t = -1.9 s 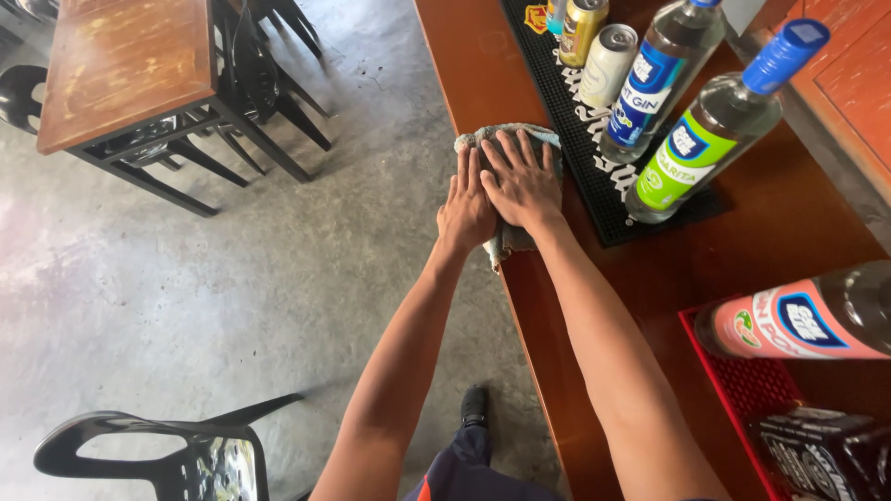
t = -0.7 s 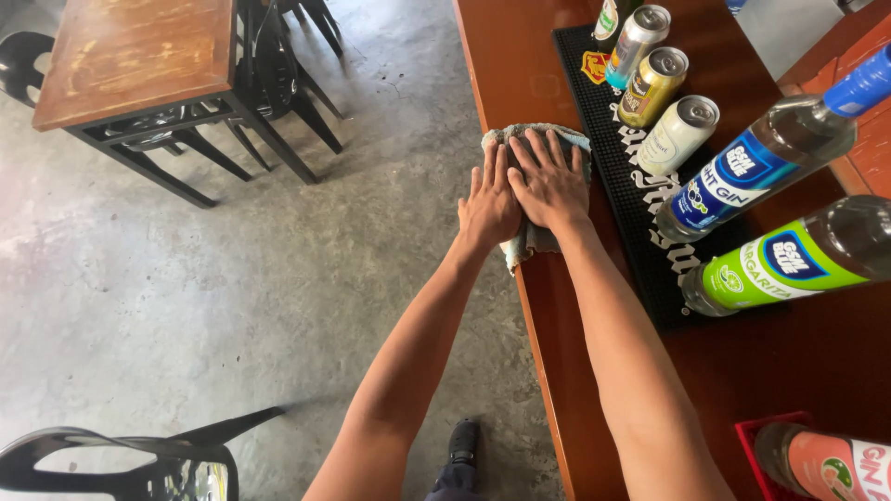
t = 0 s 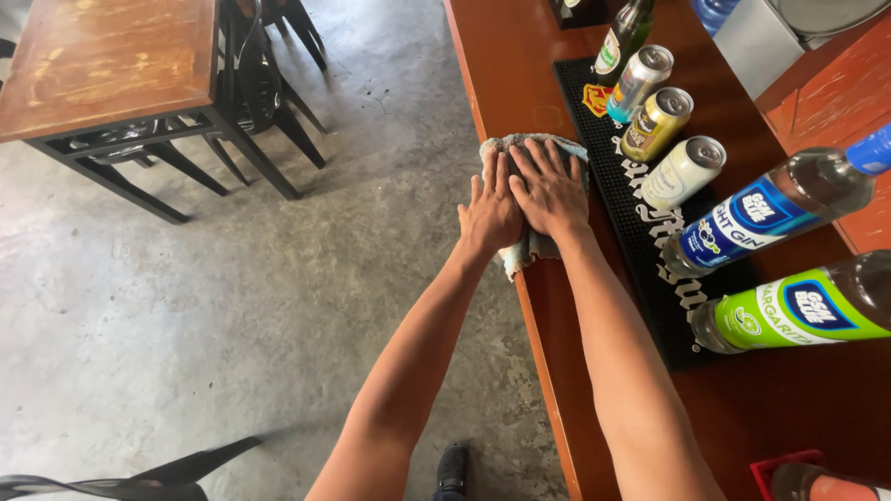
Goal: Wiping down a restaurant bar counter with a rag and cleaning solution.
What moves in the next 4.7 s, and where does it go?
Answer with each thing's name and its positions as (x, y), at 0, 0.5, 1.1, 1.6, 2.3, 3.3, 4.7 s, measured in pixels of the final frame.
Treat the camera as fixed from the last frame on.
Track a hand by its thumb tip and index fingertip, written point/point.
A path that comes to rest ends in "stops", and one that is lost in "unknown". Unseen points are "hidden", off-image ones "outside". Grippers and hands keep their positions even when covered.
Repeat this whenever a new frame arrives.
light blue-grey cleaning rag: (532, 198) (530, 195) (525, 252) (536, 304) (551, 376) (565, 435) (540, 258)
left hand: (520, 195)/(511, 158) (519, 198)/(508, 158) (516, 254)/(495, 210) (525, 306)/(506, 259) (544, 386)/(522, 329) (544, 427)/(534, 374) (521, 264)/(520, 218)
right hand: (513, 179)/(515, 145) (514, 181)/(513, 146) (513, 239)/(509, 202) (522, 288)/(520, 248) (540, 358)/(537, 313) (543, 415)/(550, 361) (515, 243)/(522, 200)

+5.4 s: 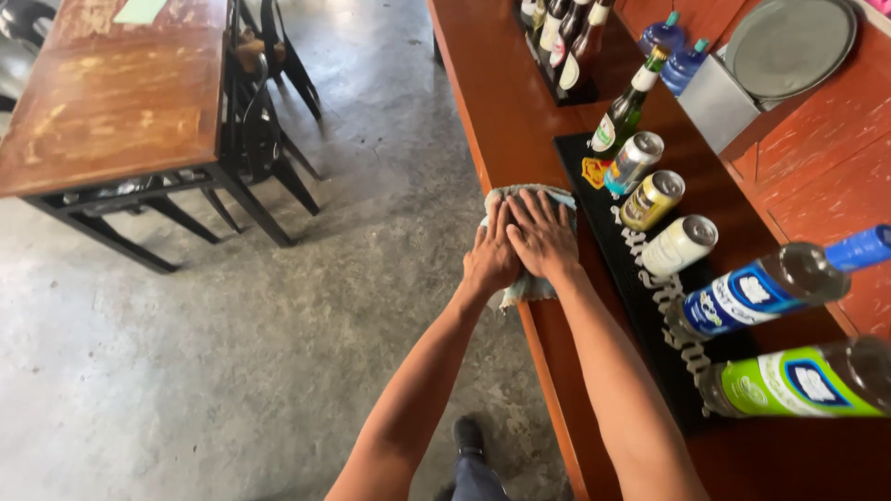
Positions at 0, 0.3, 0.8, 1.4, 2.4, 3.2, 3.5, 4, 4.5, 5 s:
light blue-grey cleaning rag: (528, 242) (528, 225) (526, 208) (525, 196) (507, 180) (295, 365) outside outside outside outside
left hand: (518, 239)/(510, 206) (517, 222)/(513, 191) (511, 204)/(506, 172) (507, 195)/(505, 171) (495, 203)/(488, 191) (257, 351)/(267, 362) outside outside outside outside
right hand: (512, 229)/(514, 197) (510, 210)/(512, 181) (508, 192)/(510, 164) (503, 182)/(505, 154) (478, 191)/(481, 151) (264, 346)/(267, 341) (204, 489)/(222, 471) outside outside outside

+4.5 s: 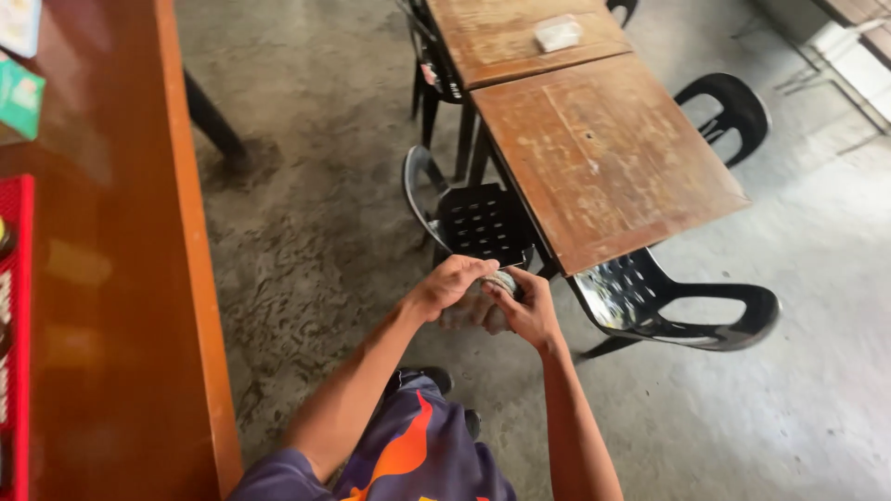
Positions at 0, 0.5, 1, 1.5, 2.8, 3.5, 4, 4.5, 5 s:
light blue-grey cleaning rag: (484, 298) (503, 256) (466, 274) (357, 272) (212, 153) (77, 315) (53, 222) (196, 219) (277, 272)
plastic bottle of cleaning solution with blue label: hidden hidden hidden hidden outside outside outside (17, 123) (139, 239)
left hand: (495, 263)/(497, 289) (486, 223)/(501, 246) (455, 226)/(462, 244) (331, 230)/(344, 233) (201, 155)/(198, 136) (106, 310)/(81, 303) (87, 218)/(51, 230) (181, 225)/(160, 229) (271, 273)/(251, 293)
right hand: (486, 285)/(490, 286) (490, 243)/(500, 243) (464, 247)/(453, 237) (343, 264)/(343, 249) (227, 69)/(222, 63) outside outside (98, 200)/outside (185, 315)/(113, 357)

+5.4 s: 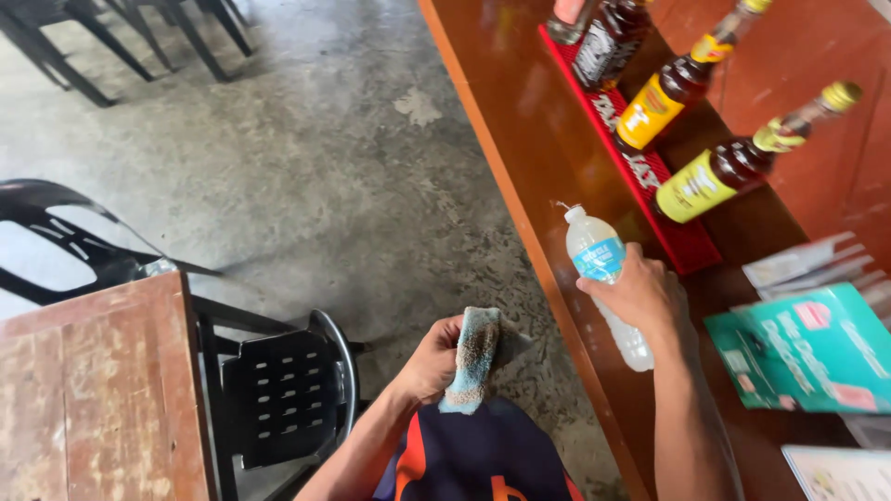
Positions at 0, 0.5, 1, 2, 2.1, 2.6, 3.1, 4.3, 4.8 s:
light blue-grey cleaning rag: (477, 356) (463, 287) (465, 207) (607, 246) (612, 251) (609, 283) (589, 249) (526, 126) (549, 124)
plastic bottle of cleaning solution with blue label: (608, 283) (575, 161) (558, 90) (781, 281) (798, 297) (768, 287) stops
left hand: (496, 350)/(504, 333) (479, 280)/(486, 261) (478, 209)/(479, 181) (627, 277)/(620, 235) (633, 283)/(626, 240) (636, 318)/(626, 272) (639, 267)/(602, 228) (563, 133)/(527, 99) (580, 141)/(564, 106)
right hand: (580, 284)/(626, 258) (555, 181)/(592, 154) (538, 126)/(569, 77) (723, 311)/(827, 303) (738, 320)/(854, 324) (707, 353)/(816, 358) (682, 409)/(743, 397) (532, 210)/(571, 179) (529, 218)/(536, 219)

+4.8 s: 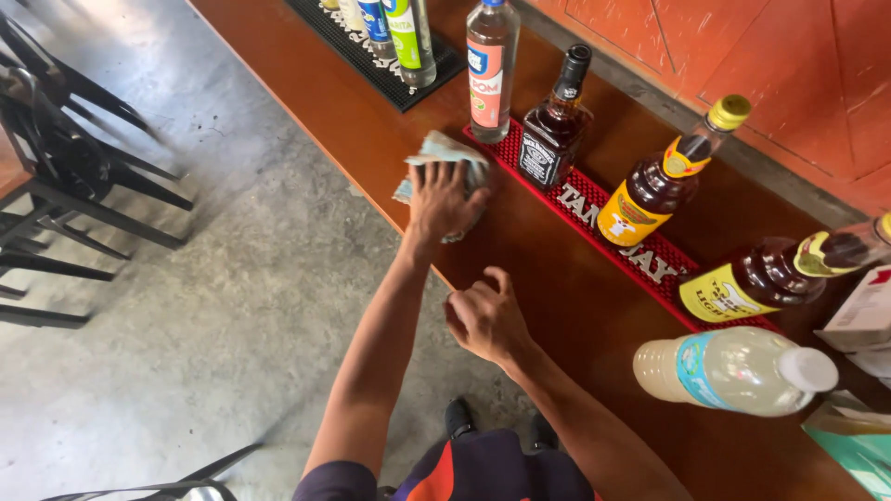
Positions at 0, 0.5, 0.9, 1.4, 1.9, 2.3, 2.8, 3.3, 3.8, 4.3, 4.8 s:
light blue-grey cleaning rag: (445, 181) (480, 231) (536, 311) (521, 307) (477, 251) (450, 214) (424, 202) (441, 255) (457, 262) (439, 244) (392, 181)
left hand: (483, 189)/(455, 154) (513, 262)/(499, 213) (553, 368)/(565, 314) (550, 344)/(552, 295) (510, 261)/(502, 222) (482, 216)/(469, 185) (450, 201)/(432, 170) (455, 293)/(456, 252) (445, 265)/(439, 221) (423, 240)/(417, 195) (373, 180)/(364, 141)
right hand: (452, 304)/(458, 304) (407, 366)/(422, 358) (414, 378)/(411, 361) (414, 395)/(403, 359) (416, 398)/(416, 370) (417, 399)/(419, 372) (381, 377)/(387, 374) (419, 256)/(412, 243) (478, 254)/(485, 235) (411, 231)/(426, 185) (353, 170)/(368, 129)

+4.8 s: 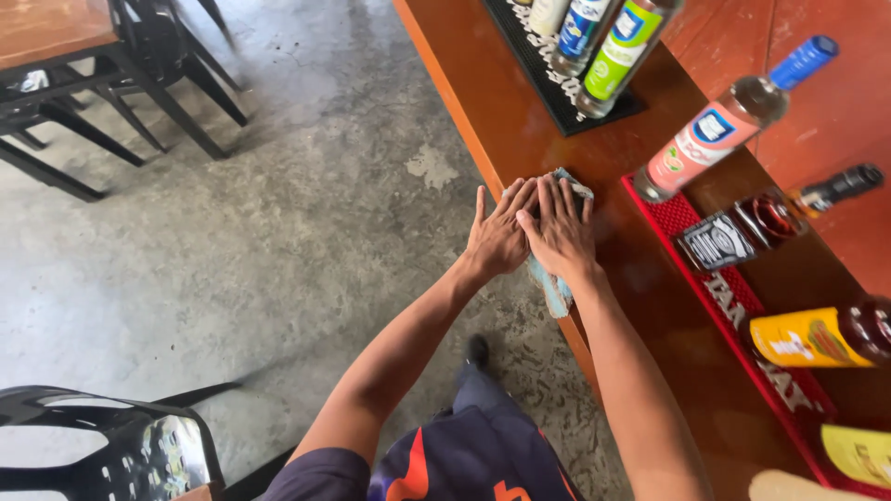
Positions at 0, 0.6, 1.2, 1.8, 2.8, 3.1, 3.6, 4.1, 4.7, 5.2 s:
light blue-grey cleaning rag: (553, 237) (525, 157) (503, 109) (491, 78) (465, 40) (453, 30) (442, 20) (445, 9) (454, 23) (472, 86)
left hand: (533, 228)/(539, 188) (505, 147)/(503, 110) (489, 98)/(477, 63) (469, 87)/(459, 67) (444, 20)/(428, 21) (433, 10)/(418, 12) (427, 0)/outside outside (443, 2)/outside (461, 83)/(460, 66)
right hand: (522, 214)/(546, 177) (490, 134)/(505, 103) (469, 83)/(478, 54) (459, 53)/(464, 32) (426, 18)/outside (418, 7)/outside outside outside (432, 29)/outside (460, 73)/(475, 52)

